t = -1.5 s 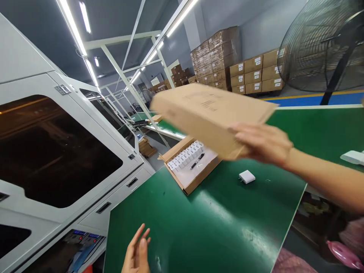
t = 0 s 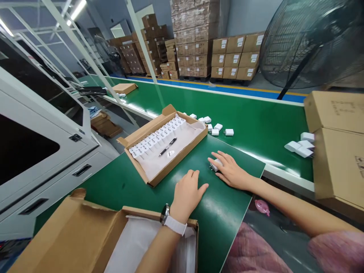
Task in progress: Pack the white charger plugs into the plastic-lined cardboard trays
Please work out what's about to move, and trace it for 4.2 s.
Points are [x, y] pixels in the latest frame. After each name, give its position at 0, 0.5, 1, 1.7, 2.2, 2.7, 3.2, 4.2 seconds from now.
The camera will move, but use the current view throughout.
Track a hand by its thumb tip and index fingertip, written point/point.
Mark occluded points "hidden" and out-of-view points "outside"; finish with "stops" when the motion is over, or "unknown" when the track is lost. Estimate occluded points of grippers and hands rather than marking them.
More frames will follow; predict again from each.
white charger plug: [216, 165] [204, 178] [203, 177] [202, 180] [202, 185] [206, 189] [195, 189] hidden
bunch of white charger plugs: [300, 147] [300, 147] [287, 144] [243, 151] [214, 169] [212, 175] [211, 185] [214, 182]
left hand: [206, 185]/[200, 173] [200, 183]/[202, 177] [199, 183]/[204, 177] [198, 186]/[202, 179] [203, 191]/[206, 185] [192, 184]/[205, 173] [194, 190]/[197, 186] [212, 193]/[203, 180]
right hand: [220, 171]/[209, 162] [236, 163]/[224, 150] [296, 156]/[281, 141] [254, 161]/[236, 145] [226, 179]/[213, 168] [223, 166]/[212, 159] [219, 191]/[209, 177] [266, 146]/[277, 146]

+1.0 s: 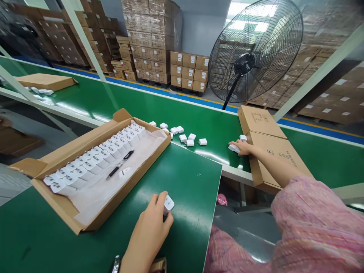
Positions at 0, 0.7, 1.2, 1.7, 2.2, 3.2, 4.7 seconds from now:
white charger plug: [168, 203] [167, 209] [167, 215] [172, 219] [158, 226] hidden hidden
bunch of white charger plugs: [234, 148] [205, 160] [181, 188] [178, 194] [179, 208] [181, 202] [172, 213]
pair of white charger plugs: hidden hidden hidden hidden hidden [224, 150] [188, 197]
left hand: [165, 209]/[170, 198] [163, 213]/[168, 201] [170, 217]/[173, 208] [156, 214]/[171, 192] [159, 221]/[163, 213] [180, 216]/[170, 201] [173, 226]/[164, 211]
right hand: [240, 156]/[229, 145] [215, 168]/[198, 154] [194, 195]/[179, 186] [189, 179]/[177, 174] [187, 212]/[175, 197] [221, 151]/[227, 150] [190, 209]/[180, 205]

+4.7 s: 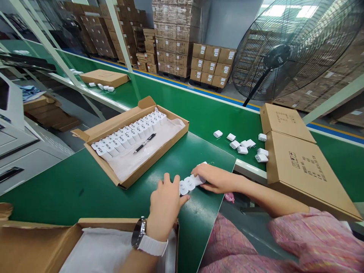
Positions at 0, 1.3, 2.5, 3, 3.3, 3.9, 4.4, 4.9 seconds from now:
bunch of white charger plugs: [185, 186] [181, 179] [101, 238] [91, 232] stops
pair of white charger plugs: [199, 178] [196, 179] [199, 182] [199, 182] [196, 188] [111, 234] hidden hidden
bunch of white charger plugs: hidden hidden hidden hidden hidden hidden [260, 141] [247, 144]
left hand: [185, 196]/[178, 183] [185, 180]/[178, 176] [110, 238]/[88, 229] [200, 193]/[189, 171] [204, 197]/[192, 189] [124, 228]/[101, 215] [190, 160]/[187, 156] [186, 164]/[183, 162]
right hand: [202, 185]/[193, 181] [199, 183]/[197, 167] outside outside outside outside [223, 177]/[209, 168] [248, 154]/[241, 141]

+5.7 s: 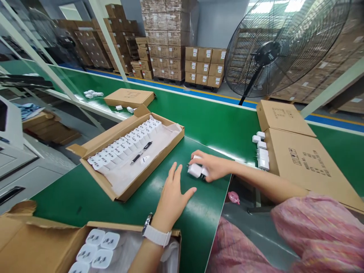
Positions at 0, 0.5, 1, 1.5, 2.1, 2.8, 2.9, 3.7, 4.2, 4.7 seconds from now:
bunch of white charger plugs: [197, 171] [186, 180] [184, 182] [188, 182] [189, 180] [188, 181] stops
bunch of white charger plugs: [263, 158] [263, 158] [263, 158] [263, 158] [262, 159] [249, 153] [248, 147] [200, 166] [197, 162] [197, 166]
left hand: [191, 186]/[183, 166] [179, 188]/[179, 181] [178, 189]/[177, 178] [185, 185]/[183, 178] [187, 184]/[186, 178] [186, 185]/[186, 179] [187, 186]/[186, 180] [189, 188]/[186, 179] [189, 189]/[185, 179] [188, 191]/[179, 175]
right hand: [209, 177]/[191, 164] [192, 175]/[187, 160] [190, 173]/[182, 168] [201, 188]/[193, 179] [270, 169]/[255, 149] [253, 160]/[245, 148] [249, 154]/[243, 143] [207, 180]/[198, 177] [205, 166]/[196, 161] [201, 176]/[192, 165]

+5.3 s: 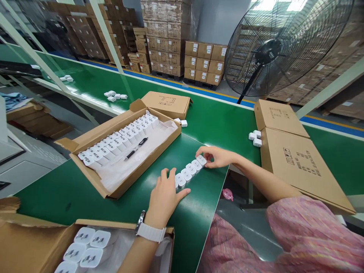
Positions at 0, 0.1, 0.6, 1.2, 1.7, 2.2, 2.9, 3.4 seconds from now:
bunch of white charger plugs: [183, 177] [182, 176] [180, 178] [178, 177] [170, 182] [142, 202] outside outside
bunch of white charger plugs: [198, 162] [197, 165] [192, 172] [190, 170] [194, 171] [196, 177] stops
left hand: [185, 188]/[175, 170] [185, 187]/[176, 169] [180, 184]/[175, 173] [180, 182]/[174, 173] [167, 166]/[173, 166] [124, 180]/[149, 175] outside outside
right hand: [205, 166]/[196, 157] [200, 177]/[190, 164] [189, 184]/[181, 171] [205, 172]/[196, 156] [201, 170]/[200, 164] outside outside outside

